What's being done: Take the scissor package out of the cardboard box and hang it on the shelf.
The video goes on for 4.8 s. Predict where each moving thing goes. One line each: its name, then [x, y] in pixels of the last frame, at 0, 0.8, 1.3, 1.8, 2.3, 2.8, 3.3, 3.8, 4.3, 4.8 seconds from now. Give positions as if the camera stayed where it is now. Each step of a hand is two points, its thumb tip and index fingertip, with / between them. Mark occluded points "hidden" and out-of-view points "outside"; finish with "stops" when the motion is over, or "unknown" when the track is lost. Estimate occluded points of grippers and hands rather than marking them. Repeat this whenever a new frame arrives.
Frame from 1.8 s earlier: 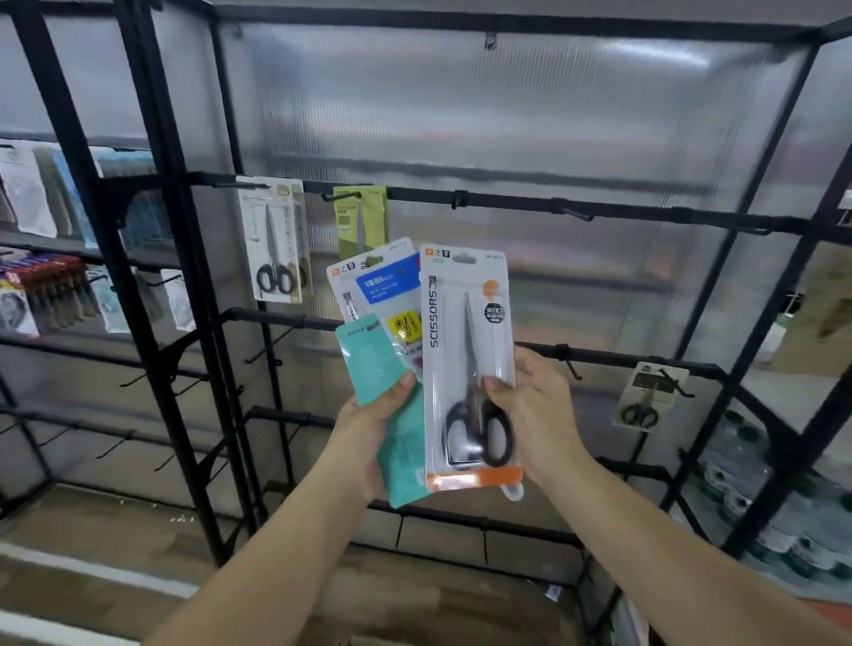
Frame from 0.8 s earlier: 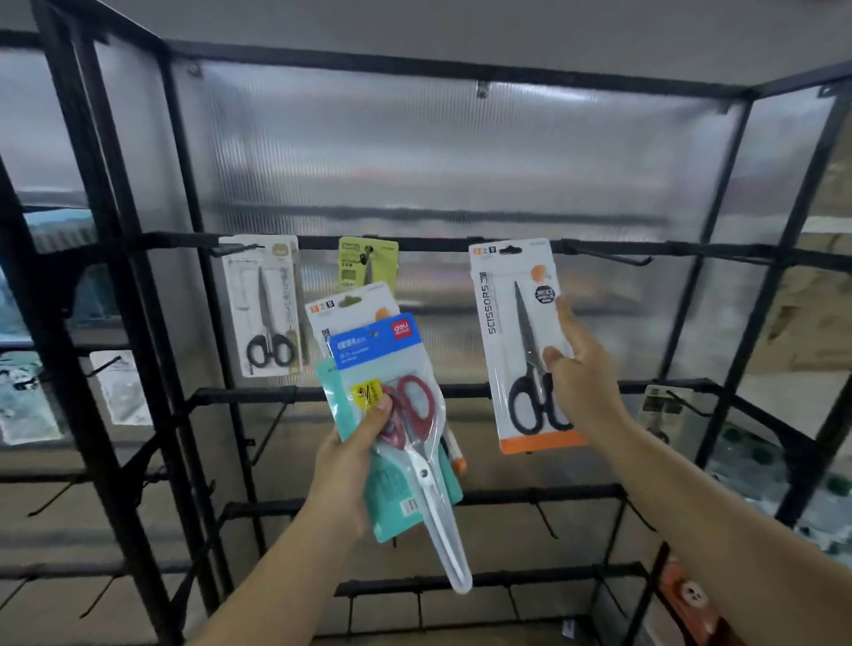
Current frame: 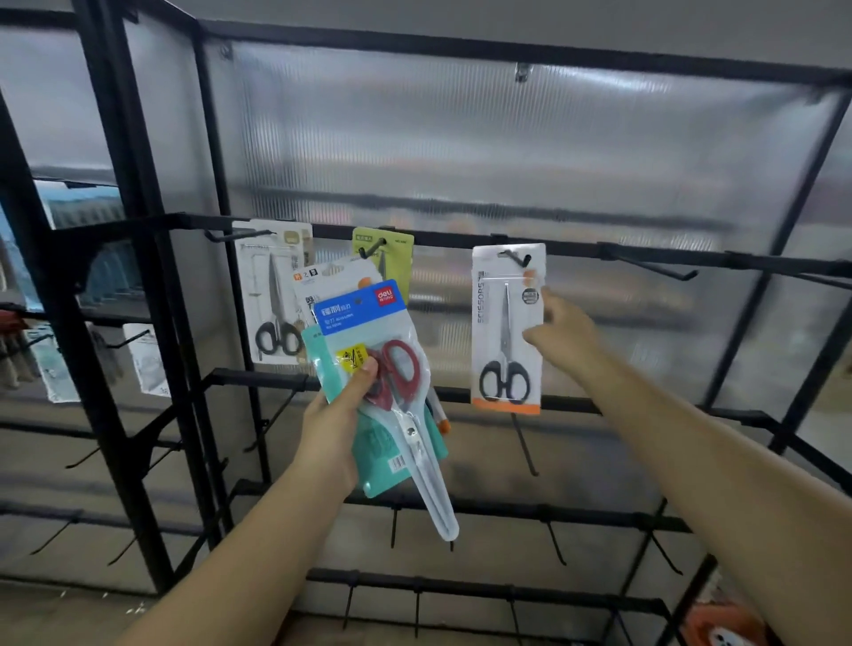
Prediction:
white and orange scissors package: [509, 328] [495, 294] stops
blue-topped red scissors package: [391, 386] [577, 373] [670, 369] [610, 330] [599, 305] stops
teal scissors package: [370, 433] [485, 405] [483, 411] [460, 409] [453, 419] [521, 360] [457, 400] [584, 511] [636, 495] [619, 497]
white and orange scissors package: [333, 284] [462, 289] [461, 298] [433, 294] [420, 308] [407, 389] [406, 396] [485, 481] [515, 494] [521, 501]
left hand: [379, 361]/[380, 360] [512, 370]/[515, 378] [511, 376]/[507, 382] [490, 369]/[483, 376] [477, 386]/[473, 391] [435, 408]/[431, 395] [444, 411]/[446, 397] [496, 492]/[498, 488] [567, 503]/[560, 498] [594, 503]/[580, 502]
right hand: [528, 333]/[525, 297] [600, 352]/[642, 290] [692, 348]/[725, 270] [636, 307]/[631, 293] [481, 418]/[504, 413] [550, 367]/[552, 359] [472, 421]/[476, 370] [566, 513]/[602, 467] [641, 493]/[666, 449] [636, 502]/[653, 453]

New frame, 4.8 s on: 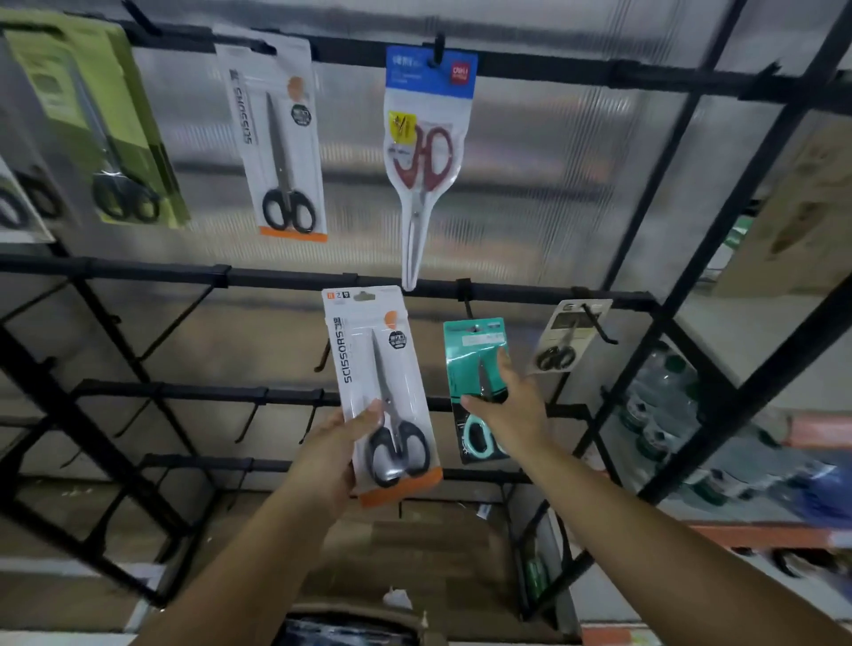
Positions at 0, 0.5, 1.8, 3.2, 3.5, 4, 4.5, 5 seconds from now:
teal scissors package: [479, 389] [475, 388] [485, 333] stops
white and orange scissors package: [382, 394] [355, 408] [346, 275] [266, 137] stops
left hand: [381, 402]/[379, 400] [355, 420]/[359, 417] [324, 325]/[316, 313] [199, 358]/[215, 306] [218, 512]/[236, 460] outside outside outside
right hand: [461, 397]/[497, 343] [473, 388]/[499, 349] [366, 315]/[381, 187] [234, 325]/[248, 282] [273, 499]/[281, 461] outside outside/[367, 642] outside

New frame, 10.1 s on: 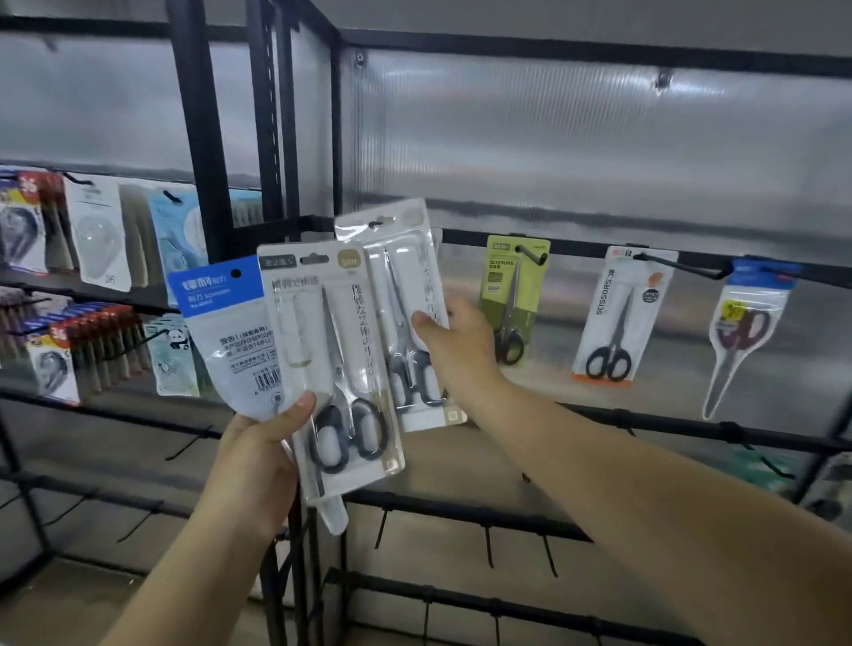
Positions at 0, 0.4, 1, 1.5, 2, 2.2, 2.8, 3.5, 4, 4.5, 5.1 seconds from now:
white and gold scissors package: [403, 316] [410, 338] [405, 287] [405, 287] hidden hidden hidden hidden hidden hidden hidden
white and gold scissors package: [332, 370] [331, 364] [338, 348] [384, 334] [402, 329] [385, 308] stops
blue-topped black scissors package: [242, 360] [240, 345] [247, 324] [268, 335] [287, 340] [298, 343] [498, 351] [827, 384] [766, 378] [720, 344] [724, 333]
left hand: [317, 399]/[325, 368] [300, 382]/[304, 344] [309, 362]/[318, 324] [281, 347]/[304, 328] [301, 362]/[323, 344] [319, 365]/[334, 349] [504, 426]/[479, 337] [771, 460]/[799, 390] outside [796, 357]/[786, 305] [753, 516]/[737, 455]
right hand: [417, 310]/[415, 296] [414, 334]/[405, 330] [377, 316]/[399, 293] [409, 355]/[410, 267] [410, 334]/[416, 287] [411, 335]/[410, 297] [528, 349]/[529, 323] outside outside outside/[841, 282] [845, 502]/[813, 476]

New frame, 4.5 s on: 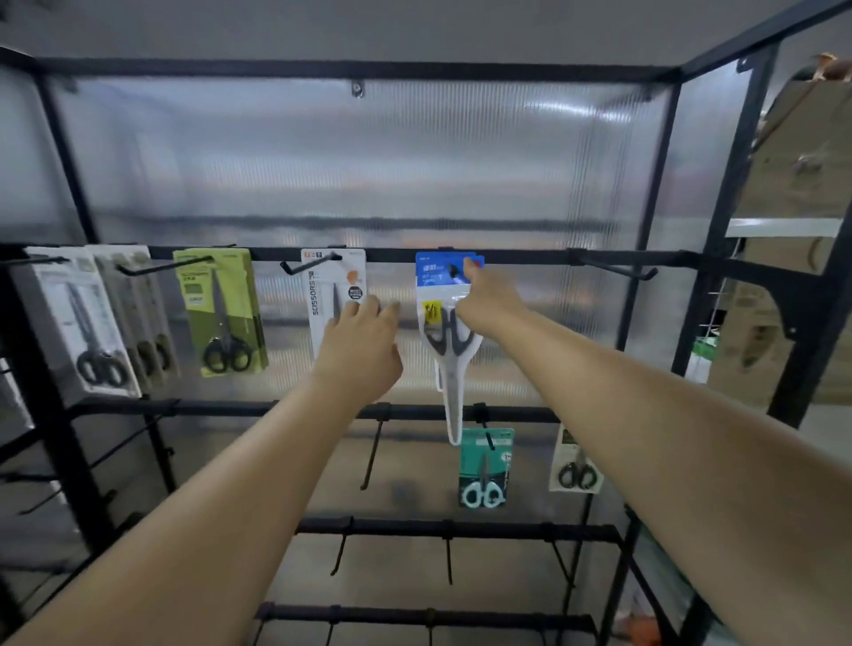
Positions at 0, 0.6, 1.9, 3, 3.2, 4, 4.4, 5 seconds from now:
lime green scissors package: hidden hidden outside outside outside outside outside [169, 384]
white and gold scissors package: hidden hidden outside outside [284, 617] outside outside outside
left hand: [393, 339]/[395, 291] [349, 492]/[356, 436] outside outside outside outside outside outside
right hand: [464, 301]/[467, 265] [424, 468]/[429, 447] outside outside outside outside/[410, 616] [515, 581]/[508, 555] [169, 345]/[185, 294]

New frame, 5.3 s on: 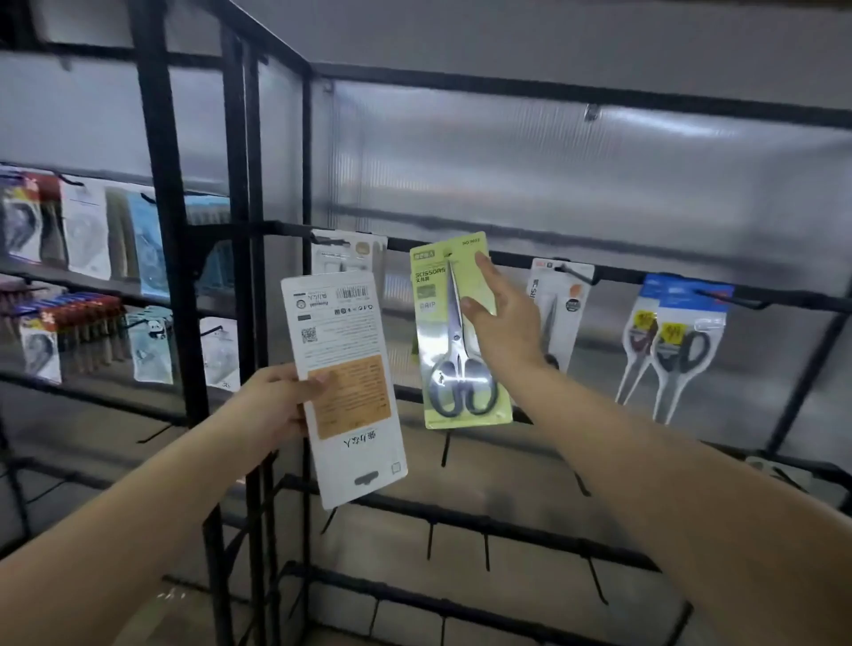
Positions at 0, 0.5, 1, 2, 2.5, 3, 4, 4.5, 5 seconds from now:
lime green scissors package: [461, 332] [443, 321] [445, 295] [445, 295] [445, 295] [445, 295] [445, 295] hidden hidden
white and gold scissors package: [345, 388] [336, 368] [399, 361] [612, 375] [446, 360] [323, 317] [348, 316] hidden hidden
left hand: [334, 374]/[344, 367] [330, 355]/[340, 350] [374, 376]/[392, 360] [526, 393]/[544, 363] [366, 360]/[381, 340] [288, 336]/[304, 306] [358, 438]/[366, 402] unknown
right hand: [464, 297]/[477, 247] [453, 290]/[471, 260] [431, 340]/[408, 374] [645, 379]/[654, 291] [471, 363]/[457, 285] [348, 312]/[337, 234] [411, 439]/[403, 421] outside outside

